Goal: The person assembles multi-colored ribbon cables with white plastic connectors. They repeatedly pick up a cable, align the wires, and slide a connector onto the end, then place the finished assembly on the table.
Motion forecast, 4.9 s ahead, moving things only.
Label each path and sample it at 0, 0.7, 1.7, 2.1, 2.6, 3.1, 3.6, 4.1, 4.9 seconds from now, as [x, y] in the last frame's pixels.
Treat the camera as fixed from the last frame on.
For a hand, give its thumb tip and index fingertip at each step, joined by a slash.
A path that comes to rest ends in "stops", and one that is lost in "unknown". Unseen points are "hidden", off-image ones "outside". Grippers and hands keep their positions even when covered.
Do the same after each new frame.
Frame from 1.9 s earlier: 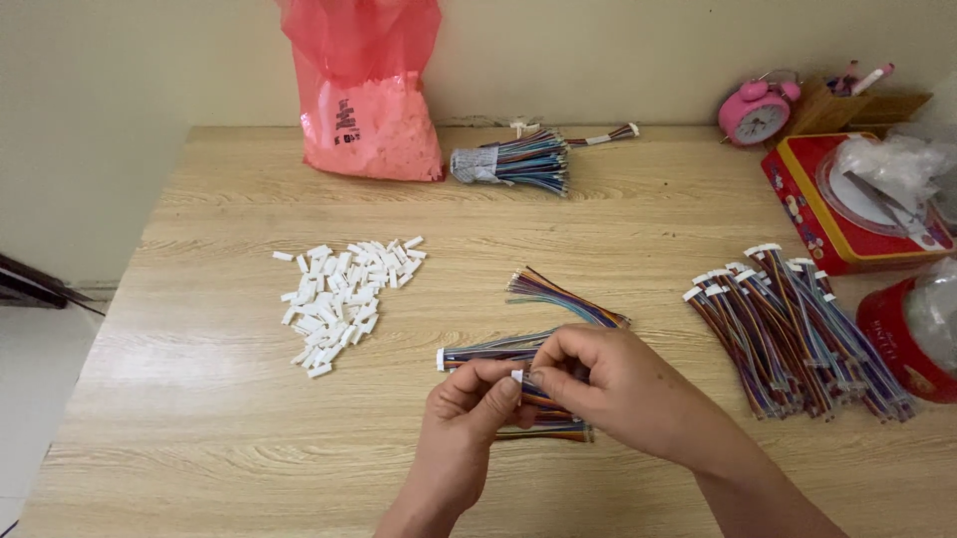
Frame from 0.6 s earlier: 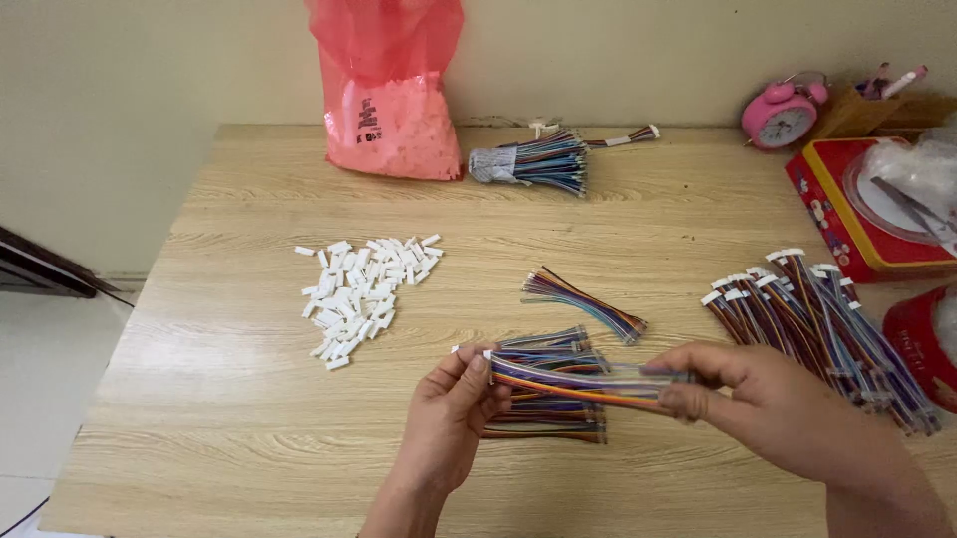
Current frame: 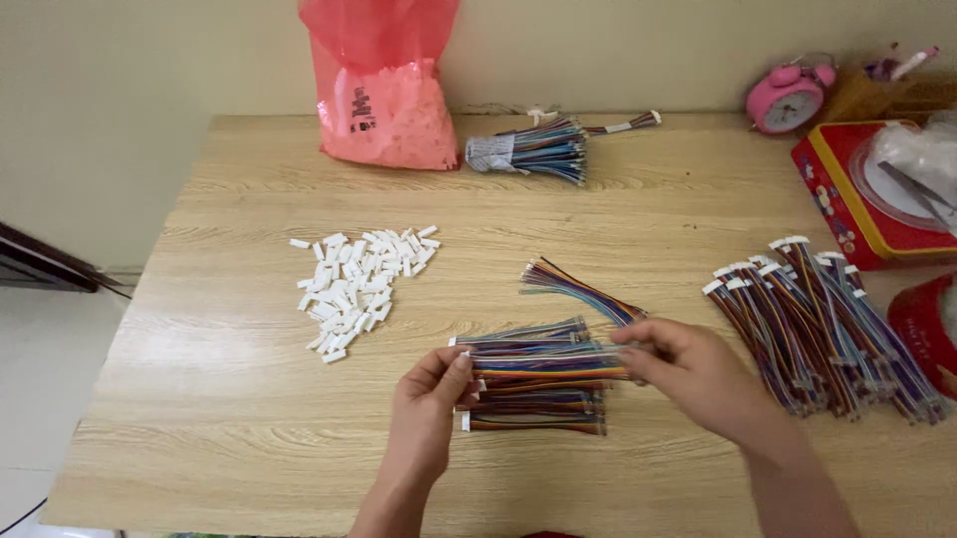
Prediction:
multicolored ribbon cable with white connector: [546, 362] [513, 342] stops
multicolored ribbon cable with loose wire ends: [586, 288] [586, 288] [591, 276] [624, 249] [480, 316] [495, 321] [494, 317] stops
left hand: [463, 359]/[473, 358] [434, 358]/[433, 342] [492, 384]/[491, 359] [513, 392]/[510, 367] [522, 323]/[541, 312] [539, 346]/[551, 355] [531, 339]/[552, 341] [548, 349]/[564, 346] [539, 345]/[552, 340]
right hand: [626, 359]/[613, 342] [547, 366]/[561, 311] [608, 309]/[623, 309] [646, 281]/[648, 268] [549, 371]/[557, 303] [570, 345]/[560, 351] [574, 340]/[565, 347] [578, 341]/[567, 350] [575, 344]/[559, 355]

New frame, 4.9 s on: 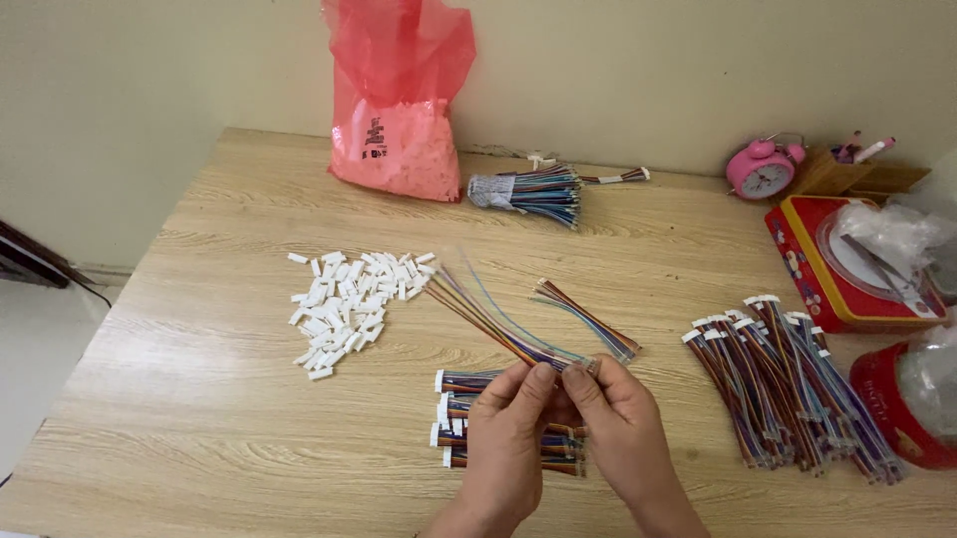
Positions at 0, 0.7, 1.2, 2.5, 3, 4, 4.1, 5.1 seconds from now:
multicolored ribbon cable with loose wire ends: [505, 332] [506, 336] [529, 359] [559, 395] [565, 388] [560, 371] [562, 366] [570, 334]
left hand: [542, 368]/[554, 365] [523, 358]/[527, 370] [426, 327]/[435, 327] [494, 371]/[508, 358] [475, 366]/[500, 368] [491, 360]/[499, 362] [486, 350]/[491, 349] [429, 267]/[422, 256]
right hand: [576, 371]/[558, 381] [577, 378]/[567, 393] [597, 386]/[587, 395] [515, 378]/[510, 376] [522, 382]/[524, 387] [516, 367]/[517, 375] [518, 359]/[518, 367] [525, 328]/[522, 340]

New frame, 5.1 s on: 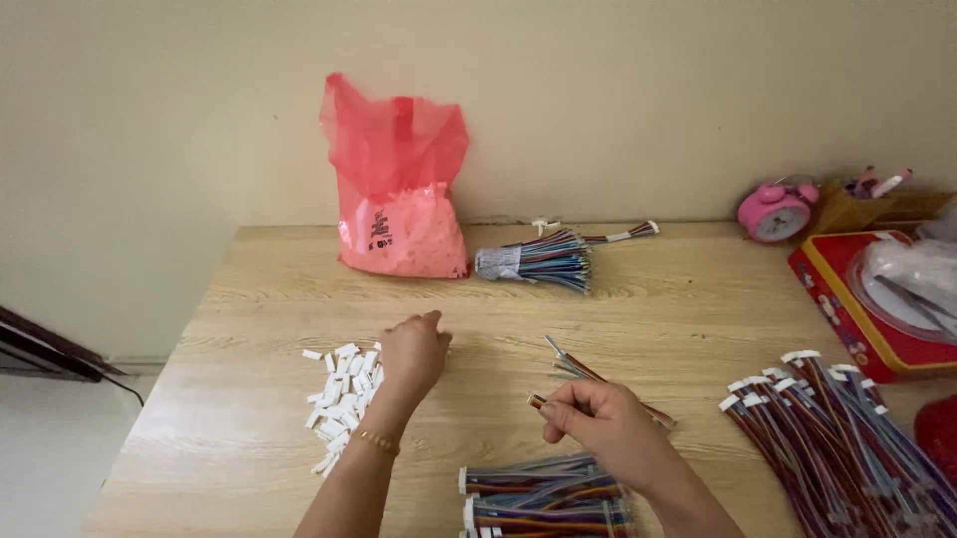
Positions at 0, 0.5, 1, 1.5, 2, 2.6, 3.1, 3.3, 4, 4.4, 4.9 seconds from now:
multicolored ribbon cable with loose wire ends: [598, 414] [593, 482] [607, 510] [624, 519] [627, 511] [640, 504] [646, 506] [644, 506] [635, 509] stops
small white plastic connector: hidden [508, 461] [513, 491] [521, 497] [524, 498] [526, 500] [527, 500] [529, 502] stops
left hand: [448, 336]/[441, 324] [501, 468]/[504, 451] [491, 488]/[513, 483] [514, 507]/[525, 472] [518, 509]/[530, 474] [520, 511]/[530, 478] [518, 506]/[533, 481] [520, 510]/[534, 482] [521, 514]/[530, 484] [524, 518]/[533, 487] [524, 522]/[531, 489]
right hand: [548, 408]/[546, 421] [560, 482]/[556, 493] [563, 516]/[560, 529] [557, 535]/outside outside outside/[569, 535] outside outside outside outside outside

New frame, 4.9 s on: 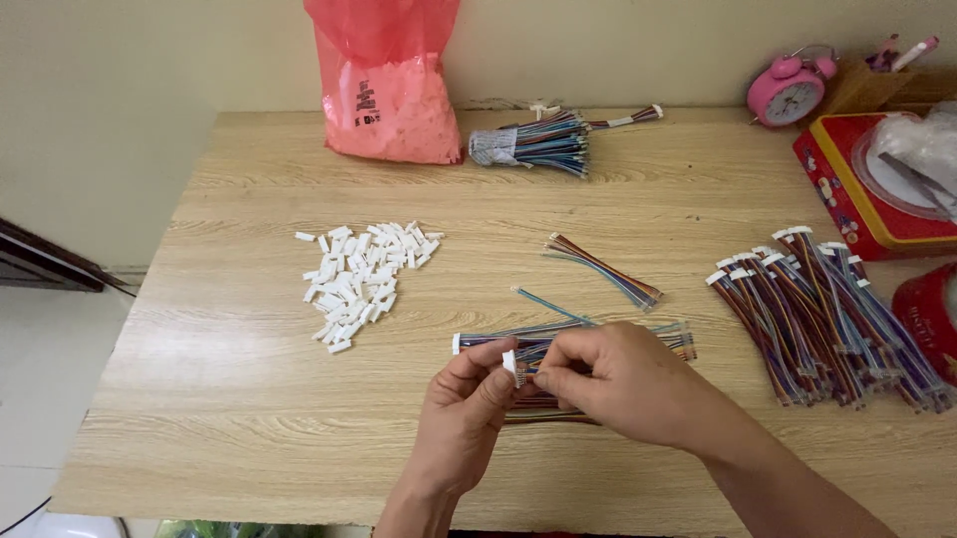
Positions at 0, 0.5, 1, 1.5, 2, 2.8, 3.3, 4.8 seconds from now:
right hand: [532, 383]/[546, 384] [545, 377]/[549, 375] [537, 384]/[552, 377] [540, 376]/[543, 369] [540, 366]/[550, 360] [539, 369]/[548, 366] [537, 366]/[548, 363] [539, 386]/[558, 378]

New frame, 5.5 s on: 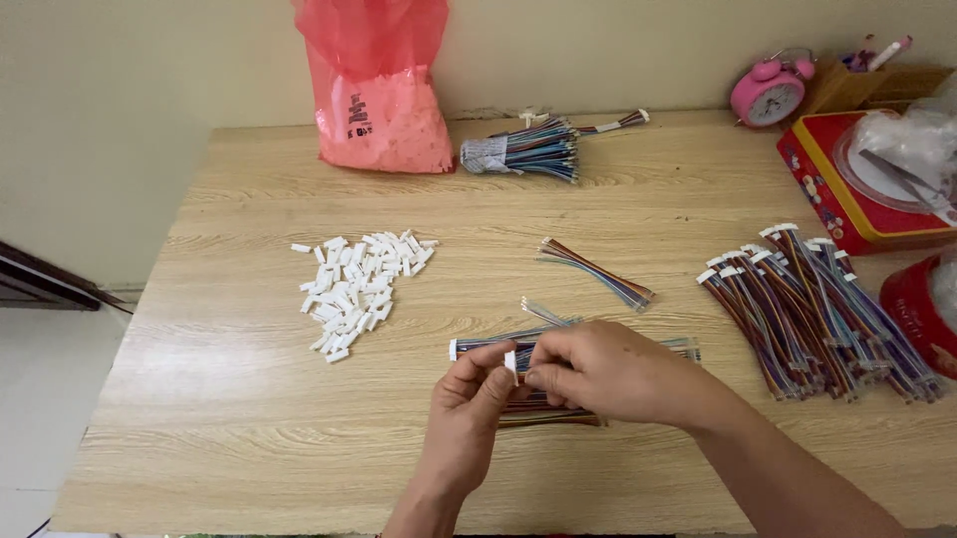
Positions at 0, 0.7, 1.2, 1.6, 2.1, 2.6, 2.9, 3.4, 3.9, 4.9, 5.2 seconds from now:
multicolored ribbon cable with loose wire ends: [606, 356] [594, 354] [540, 349] [551, 349] [561, 328] [529, 344] [531, 351] [558, 358] [567, 362] [576, 371] [582, 375]
small white plastic connector: [510, 362] [507, 365] [461, 348] [456, 348] [459, 356] hidden hidden hidden hidden hidden hidden
left hand: [506, 373]/[513, 353] [506, 377]/[509, 355] [457, 356]/[462, 333] [450, 354]/[455, 330] [505, 361]/[502, 344] [563, 356]/[568, 343] [540, 342]/[555, 340] [483, 332]/[501, 334] [524, 343]/[537, 350] [528, 348]/[540, 340] [521, 350]/[531, 347]
right hand: [528, 378]/[545, 391] [524, 382]/[539, 388] [611, 326]/[610, 299] [599, 351]/[589, 328] [605, 320]/[601, 302] [584, 345]/[579, 330] [591, 346]/[588, 331] [623, 348]/[620, 328] [542, 342]/[540, 322] [547, 357]/[549, 361] [550, 358]/[555, 365]

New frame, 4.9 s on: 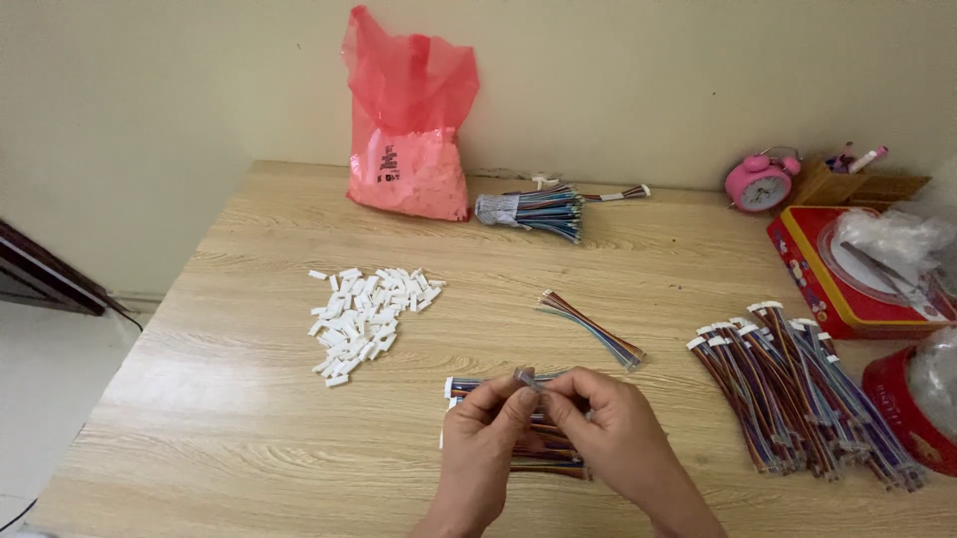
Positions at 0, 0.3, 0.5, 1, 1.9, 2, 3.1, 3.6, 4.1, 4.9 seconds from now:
multicolored ribbon cable with loose wire ends: [568, 418] [574, 423] [572, 423] [569, 424] [574, 430] [578, 429] stops
left hand: [524, 391]/[536, 385] [517, 392]/[526, 391] [517, 392]/[526, 396] [515, 390]/[526, 394] [517, 394]/[532, 397] [517, 396]/[533, 401] [526, 401]/[536, 412] [511, 415]/[530, 384] [512, 412]/[524, 387] [501, 434]/[510, 433]
right hand: [541, 401]/[542, 406] [544, 402]/[548, 410] [543, 403]/[548, 408] [543, 406]/[546, 415] [551, 414]/[551, 425] [554, 411]/[554, 425] [546, 414]/[544, 424] [552, 408]/[552, 420] stops

